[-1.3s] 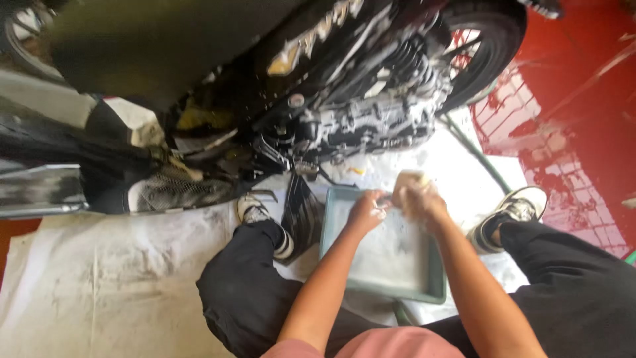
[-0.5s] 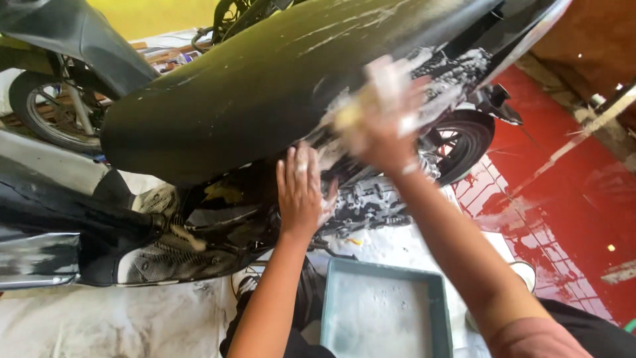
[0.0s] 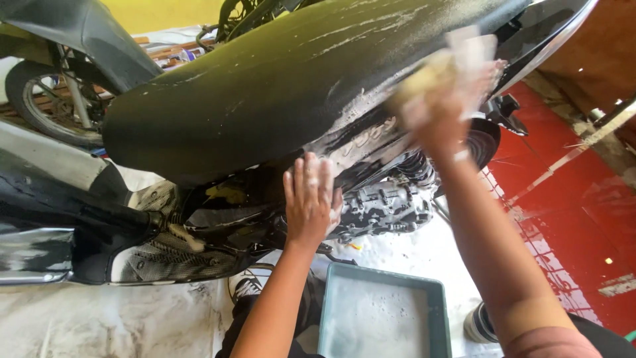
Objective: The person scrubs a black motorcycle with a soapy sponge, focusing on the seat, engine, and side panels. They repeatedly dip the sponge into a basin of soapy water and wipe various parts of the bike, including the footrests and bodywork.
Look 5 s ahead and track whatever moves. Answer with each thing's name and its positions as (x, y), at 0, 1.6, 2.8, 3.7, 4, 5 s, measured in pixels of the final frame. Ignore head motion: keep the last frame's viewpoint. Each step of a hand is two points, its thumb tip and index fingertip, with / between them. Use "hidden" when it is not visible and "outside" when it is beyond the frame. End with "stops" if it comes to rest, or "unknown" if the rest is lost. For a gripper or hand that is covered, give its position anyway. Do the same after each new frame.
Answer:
yellow sponge: (425, 82) (419, 137) (391, 151) (400, 150) (374, 168) (348, 183)
tan scouring pad: (471, 55) (444, 132) hidden hidden hidden hidden
left hand: (338, 186)/(331, 158) (332, 188)/(345, 169) (332, 184)/(343, 165) (332, 185)/(340, 167) (331, 185)/(341, 168) (332, 182)/(311, 160)
right hand: (434, 77)/(431, 64) (410, 137)/(422, 122) (391, 153)/(383, 146) (393, 141)/(388, 144) (376, 164)/(368, 159) (354, 177)/(346, 172)

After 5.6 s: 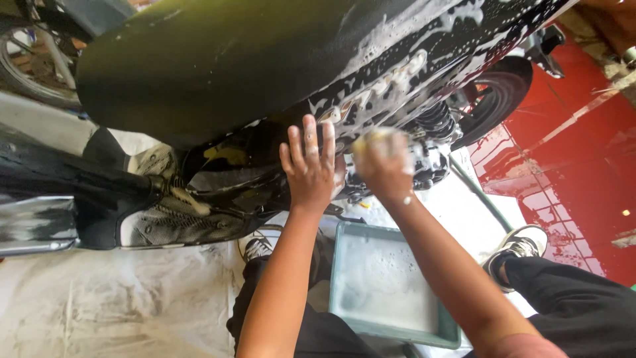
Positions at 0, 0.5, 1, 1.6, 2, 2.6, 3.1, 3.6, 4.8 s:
yellow sponge: (373, 143) (364, 155) (390, 132) (382, 130) (466, 81) (448, 96) (404, 123) (374, 145) (408, 213)
tan scouring pad: hidden hidden hidden hidden (498, 86) (483, 103) hidden hidden (410, 234)
left hand: (340, 148)/(331, 123) (336, 145)/(338, 121) (342, 146)/(335, 122) (347, 151)/(326, 124) (353, 151)/(324, 127) (360, 146)/(324, 122) (358, 149)/(327, 126) (359, 147)/(329, 123) (399, 221)/(394, 214)
right hand: (363, 147)/(367, 144) (358, 158)/(355, 149) (378, 128)/(388, 122) (376, 117)/(385, 107) (433, 92)/(446, 76) (418, 103)/(433, 97) (390, 127)/(393, 121) (380, 131)/(380, 130) (412, 212)/(414, 205)

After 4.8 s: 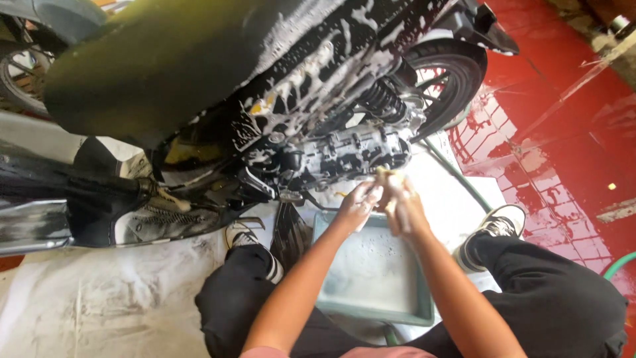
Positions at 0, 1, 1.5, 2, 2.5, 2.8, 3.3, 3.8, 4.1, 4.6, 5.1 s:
yellow sponge: (386, 181) (369, 255) (369, 268) (370, 270) (351, 277) (349, 284) (360, 280) (352, 253) (330, 78) (238, 138) (215, 155)
tan scouring pad: (384, 197) (338, 282) (338, 269) (343, 279) (352, 290) stops
left hand: (378, 190)/(375, 185) (340, 275)/(338, 267) (342, 288)/(340, 280) (350, 306)/(340, 288) (346, 281)/(342, 277) (350, 282)/(348, 282) (357, 277)/(353, 271) (350, 258)/(340, 243) (245, 194)/(215, 175) (255, 184)/(196, 163) (237, 188)/(177, 169)
right hand: (386, 178)/(392, 174) (369, 264)/(376, 260) (378, 292)/(381, 266) (382, 283)/(378, 270) (358, 286)/(353, 270) (356, 298)/(352, 280) (365, 285)/(365, 268) (363, 235)/(361, 232) (339, 103)/(340, 85) (238, 117)/(229, 120) (214, 174)/(199, 160)

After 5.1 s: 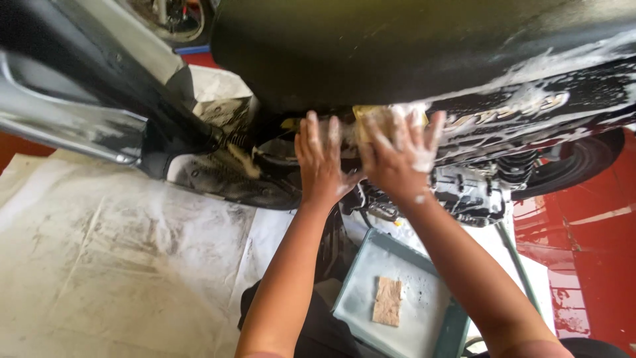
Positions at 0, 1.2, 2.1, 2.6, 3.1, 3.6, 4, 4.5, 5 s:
yellow sponge: (380, 121) (581, 80) outside (628, 76) (592, 92) outside (627, 121) outside outside
left hand: (369, 162)/(335, 116) (492, 148)/(509, 95) (539, 113)/(581, 79) (537, 110)/(581, 76) (550, 112)/(584, 80) (549, 113)/(577, 82) (545, 111)/(578, 78) (548, 108)/(592, 75) (537, 104)/(584, 70)
right hand: (365, 138)/(363, 118) (559, 103)/(568, 77) outside (604, 90)/(615, 88) (576, 107)/(595, 94) outside (583, 117)/outside (613, 95)/outside outside

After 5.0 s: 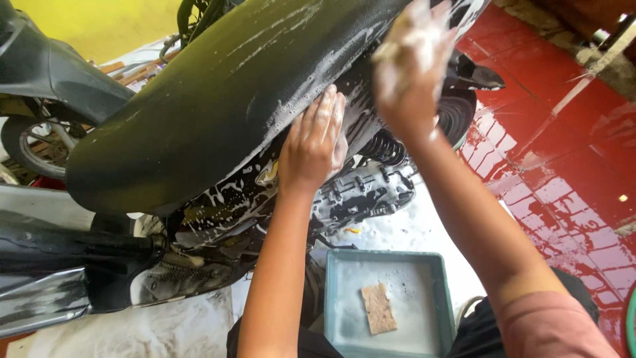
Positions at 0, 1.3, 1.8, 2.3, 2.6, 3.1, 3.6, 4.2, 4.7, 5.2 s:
yellow sponge: (402, 48) (404, 57) outside outside outside (484, 18) (417, 134) (351, 250) (374, 321) (375, 334)
left hand: (334, 128)/(338, 94) (334, 126)/(330, 114) (397, 97)/(408, 41) (406, 85)/(415, 22) (404, 80)/(407, 23) (397, 71)/(401, 35) (370, 101)/(375, 77) (337, 244)/(330, 234) (363, 313)/(359, 301) (357, 334)/(349, 327)
right hand: (386, 57)/(387, 46) (408, 69)/(405, 56) outside outside (457, 16)/outside (475, 26)/(474, 15) (366, 166)/(361, 144) (357, 235)/(364, 213) (374, 315)/(377, 298) (390, 330)/(383, 308)

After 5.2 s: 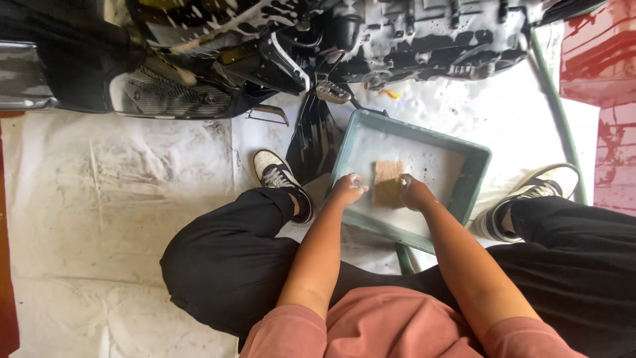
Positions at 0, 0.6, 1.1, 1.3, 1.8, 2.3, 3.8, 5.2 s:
yellow sponge: (390, 191) (433, 172) stops
tan scouring pad: (388, 177) (393, 168) (392, 176) (388, 178) (385, 161) (397, 168) (418, 80) (392, 27)
left hand: (367, 188)/(360, 181) (363, 187)/(356, 183) (362, 186)/(358, 182) (360, 184)/(354, 181) (377, 170)/(366, 151) (386, 176)/(382, 156) (405, 82)/(407, 63) (361, 18)/(355, 35)
right hand: (400, 196)/(400, 176) (375, 209)/(388, 177) (399, 184)/(409, 174) (404, 185)/(404, 178) (398, 168)/(398, 150) (398, 171)/(404, 143) (429, 70)/(447, 75) (391, 51)/(383, 40)

